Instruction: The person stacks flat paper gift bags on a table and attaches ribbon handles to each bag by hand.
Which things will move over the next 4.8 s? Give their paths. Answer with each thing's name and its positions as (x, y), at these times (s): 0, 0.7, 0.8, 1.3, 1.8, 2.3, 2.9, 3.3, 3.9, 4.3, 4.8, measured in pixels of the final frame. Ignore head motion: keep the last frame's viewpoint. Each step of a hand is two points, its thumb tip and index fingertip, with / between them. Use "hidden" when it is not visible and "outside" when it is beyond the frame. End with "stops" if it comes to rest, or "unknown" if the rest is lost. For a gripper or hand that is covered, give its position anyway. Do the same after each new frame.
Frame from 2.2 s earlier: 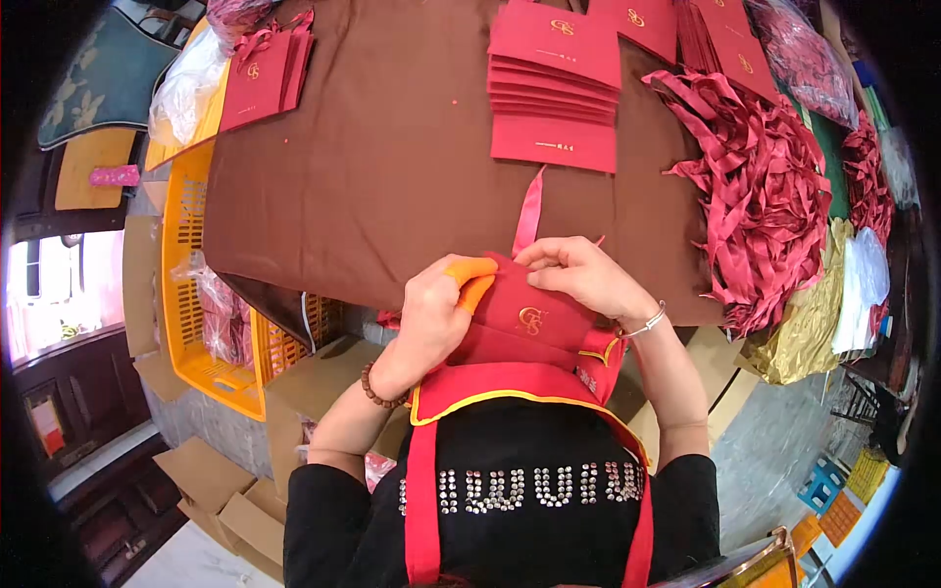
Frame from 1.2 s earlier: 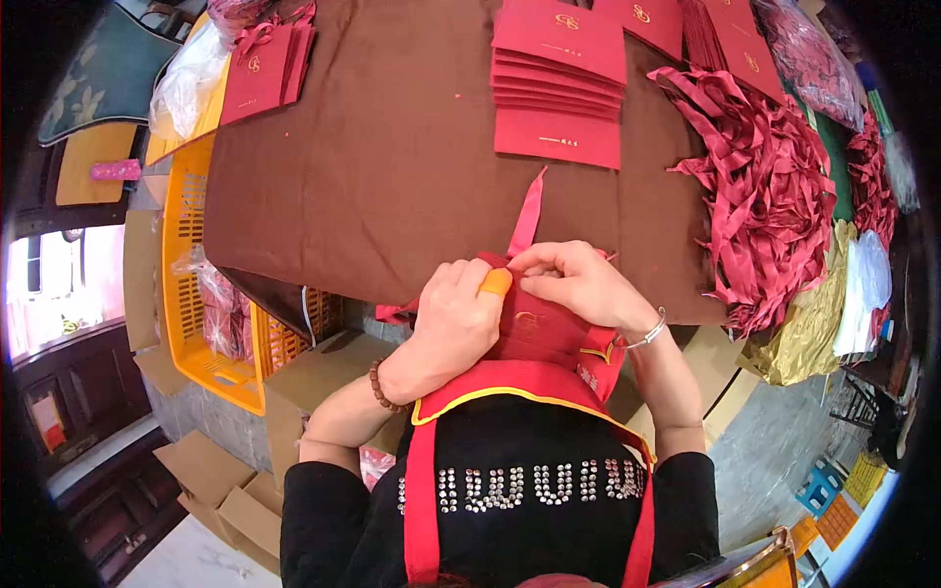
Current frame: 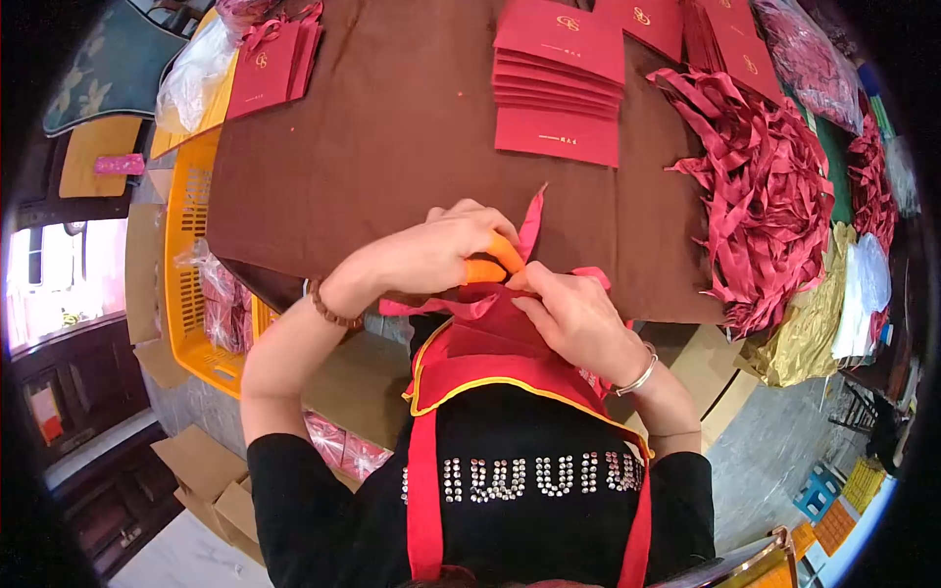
red paper gift bag with ribbon handle: (494, 323) (491, 313) (488, 316) (529, 263) (545, 242) (544, 254) (531, 299) (541, 305) (542, 316) (550, 321) (497, 320)
red satin ribbon: (441, 307) (447, 310) (464, 321) (498, 229) (470, 226) (514, 235) (487, 259) (485, 254) (488, 260) (489, 250) (466, 334)
left hand: (494, 269)/(507, 258) (505, 278)/(512, 279) (510, 254)/(516, 256) (488, 260)/(479, 163) (413, 313)/(443, 239) (519, 235)/(540, 216) (526, 286)/(532, 271) (534, 280)/(535, 267) (544, 286)/(546, 276) (540, 301)/(549, 281) (522, 287)/(518, 298)
right hand: (520, 304)/(520, 288) (526, 305)/(516, 285) (520, 319)/(507, 299) (548, 223)/(541, 199) (572, 186)/(567, 165) (587, 242)/(598, 200) (574, 278)/(578, 260) (575, 282)/(573, 276) (572, 289)/(565, 281) (565, 300)/(562, 289) (533, 321)/(547, 300)

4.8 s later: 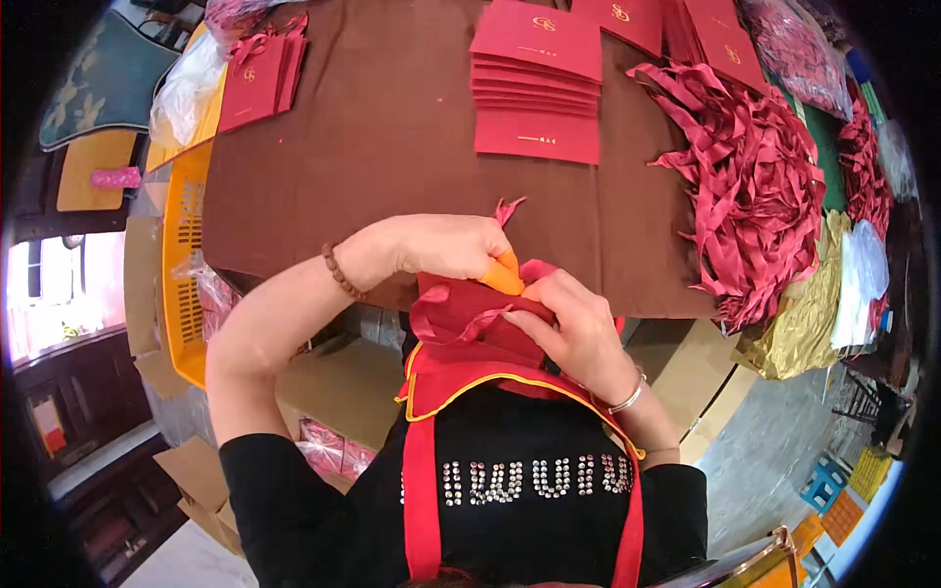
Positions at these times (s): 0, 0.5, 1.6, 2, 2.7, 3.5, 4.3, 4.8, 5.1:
red paper gift bag with ribbon handle: (478, 320) (464, 336) (469, 332) (465, 323) (466, 326) (474, 315) (495, 240) (446, 210) (328, 151)
red satin ribbon: (448, 335) (442, 351) (456, 339) (461, 331) (462, 334) (478, 273) (527, 191) (463, 146) (367, 86)
left hand: (503, 287)/(499, 298) (497, 303)/(489, 313) (513, 243)/(510, 247) (470, 222)/(471, 219) (473, 241)/(495, 226) (519, 156)/(532, 131) (468, 247)/(479, 208) (399, 260)/(417, 179) (293, 200)/(304, 150)
right hand: (514, 320)/(527, 299) (508, 321)/(525, 300) (519, 316)/(524, 298) (520, 314)/(528, 297) (516, 314)/(522, 294) (519, 319)/(531, 271) (558, 209)/(579, 195) (517, 163)/(536, 148) (452, 109)/(453, 92)

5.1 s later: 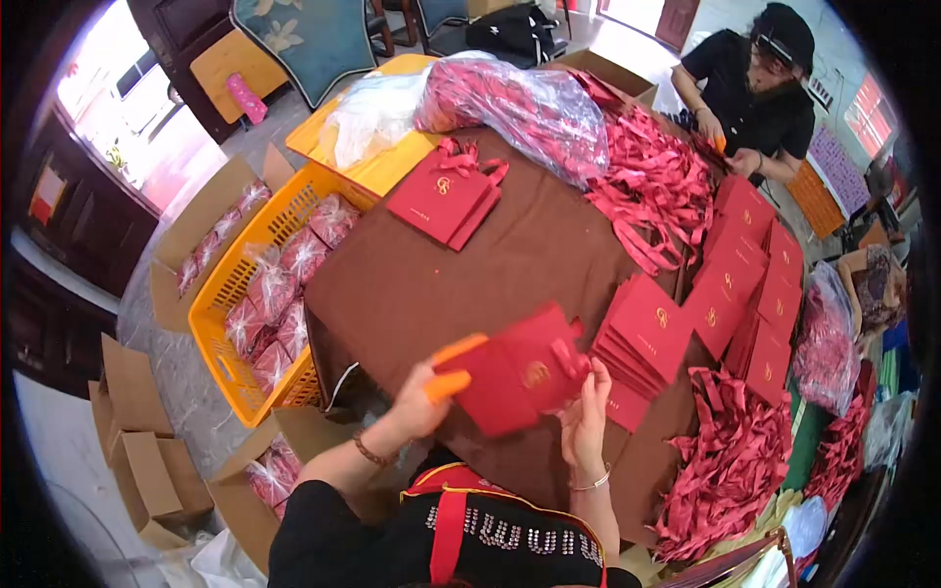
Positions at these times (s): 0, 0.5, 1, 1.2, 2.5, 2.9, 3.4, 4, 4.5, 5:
red paper gift bag with ribbon handle: (515, 372) (438, 187) (449, 190) stops
red satin ribbon: (566, 357) (455, 159) stops
stack of flat red paper bags: (638, 347) (638, 347) (638, 347) (638, 347) (614, 406) (603, 411) (573, 466) (644, 367) (653, 329) (624, 367)
red satin ribbon: hidden hidden hidden hidden hidden hidden hidden hidden (699, 391) (715, 374)
left hand: (473, 386)/(487, 342) (432, 222)/(455, 196) (513, 242)/(526, 222) (611, 311)/(599, 287) (614, 392)/(605, 338) (605, 389)/(601, 347) (561, 480)/(576, 420) (647, 366)/(640, 339) (656, 321)/(652, 310) (631, 358)/(628, 337)
right hand: (587, 379)/(590, 360) (569, 400)/(569, 387) (618, 412)/(618, 403) (660, 412)/(662, 404) (663, 404)/(665, 391) (641, 404)/(656, 396) (566, 492)/(615, 458) (662, 393)/(696, 382) (691, 411)/(697, 409) (712, 380)/(705, 370)

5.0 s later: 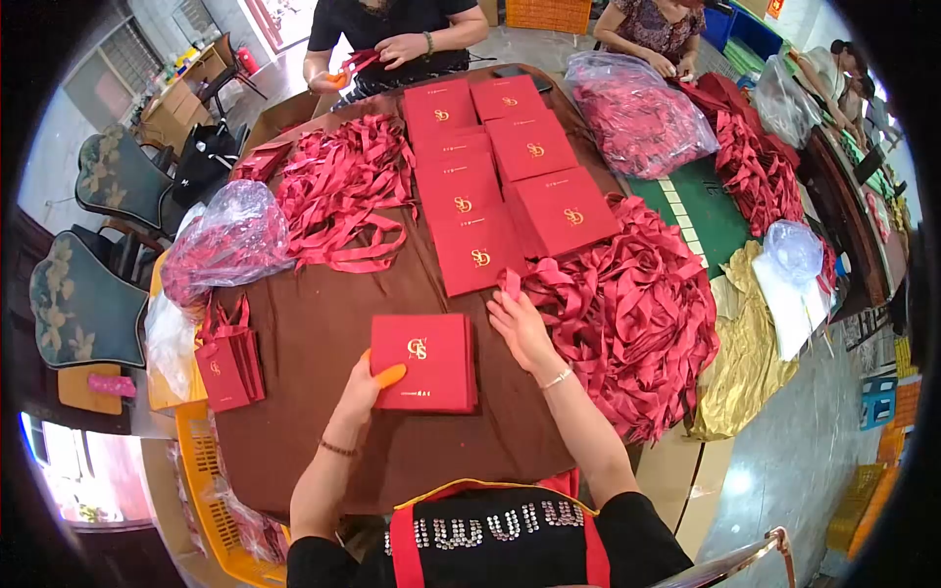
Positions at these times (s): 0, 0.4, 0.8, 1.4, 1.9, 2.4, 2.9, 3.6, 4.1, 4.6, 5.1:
stack of flat red paper bags: (423, 363) (461, 322) (445, 333) (435, 340) stops
red paper gift bag with gold logo: hidden hidden hidden hidden hidden hidden hidden (424, 331) (461, 437) (446, 451) (447, 468)
red satin ribbon: (512, 282) (505, 244) (548, 346) (602, 351) (677, 289) (458, 402) (381, 439) (396, 451) (391, 468) (318, 456) (343, 425)
left hand: (403, 366)/(397, 345) (437, 325)/(425, 304) (423, 336)/(405, 304) (409, 343)/(386, 310) (397, 336)/(377, 318) (437, 376)/(460, 356) (303, 390)/(302, 366) (390, 352)/(373, 337) (364, 426)/(364, 425) (258, 425)/(254, 403) (418, 454)/(422, 438)
right hand: (508, 293)/(503, 286) (495, 244)/(494, 245) (539, 368)/(544, 350) (593, 359)/(593, 374) (687, 311)/(681, 288) (462, 453)/(454, 458) (462, 480)/(455, 475) (466, 358)/(475, 330) (497, 448)/(507, 422) (447, 428)/(449, 402) (450, 452)/(451, 430)

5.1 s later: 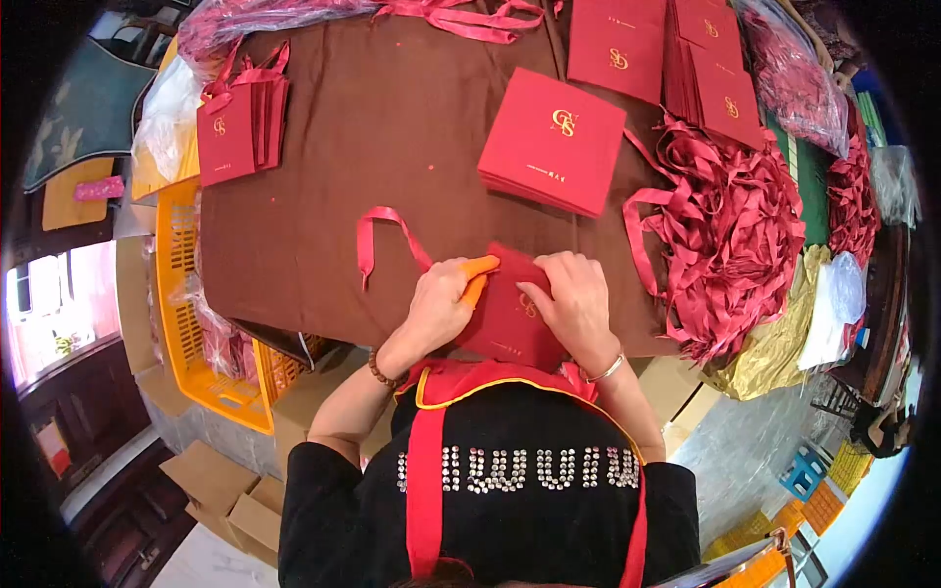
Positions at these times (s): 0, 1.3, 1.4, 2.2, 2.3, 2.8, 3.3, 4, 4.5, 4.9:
red paper gift bag with gold logo: (515, 309) (524, 320) (525, 319) (527, 323) (528, 324) (530, 326) (512, 336) (503, 338) (507, 333) (517, 323)
red satin ribbon: (385, 215) (390, 221) (390, 220) (393, 222) (393, 222) (402, 227) (412, 229) (456, 287) (441, 280) (465, 293)
left hand: (478, 279)/(489, 258) (499, 285)/(505, 277) (500, 284)/(505, 276) (505, 286)/(509, 278) (507, 287)/(510, 280) (505, 298)/(518, 277) (497, 268)/(500, 264) (493, 305)/(498, 304) (504, 206)/(504, 203) (413, 295)/(419, 279)
right hand: (523, 289)/(538, 261) (535, 285)/(521, 276) (536, 285)/(520, 273) (540, 287)/(522, 276) (537, 287)/(522, 277) (538, 292)/(526, 276) (522, 303)/(519, 287) (517, 324)/(517, 311) (524, 312)/(519, 295) (560, 311)/(570, 288)

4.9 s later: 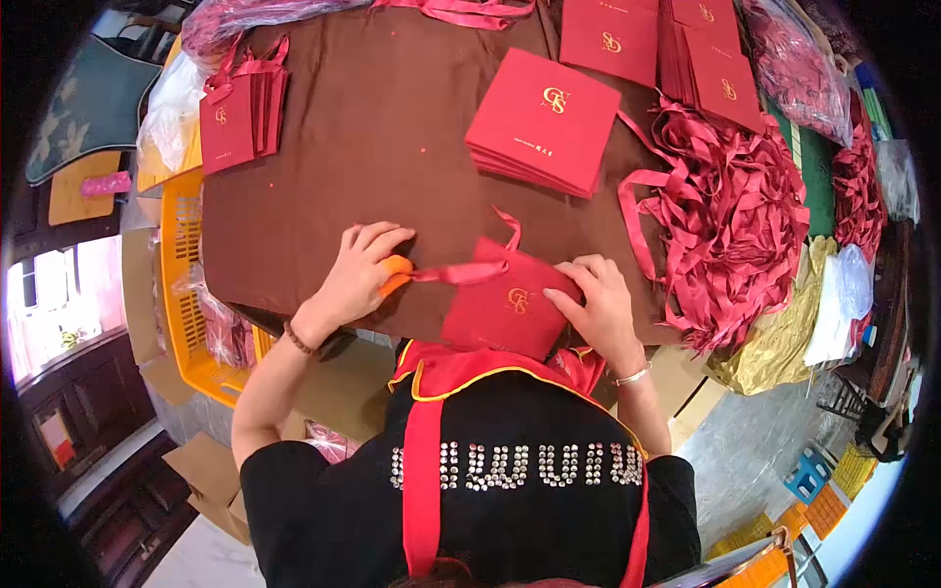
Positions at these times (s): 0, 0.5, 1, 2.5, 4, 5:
red paper gift bag with gold logo: (509, 304) (506, 305) (493, 307) (506, 309) (492, 328) (487, 329)
red satin ribbon: (456, 273) (426, 280) (481, 267) (446, 276) (479, 312) (476, 321)
left hand: (404, 275)/(409, 259) (346, 303)/(349, 277) (449, 269)/(464, 255) (519, 303)/(525, 295) (511, 278)/(507, 270) (531, 282)/(525, 278)
right hand: (553, 293)/(563, 269) (549, 304)/(561, 275) (539, 298)/(550, 273) (559, 292)/(549, 291) (541, 310)/(537, 296) (538, 306)/(541, 296)

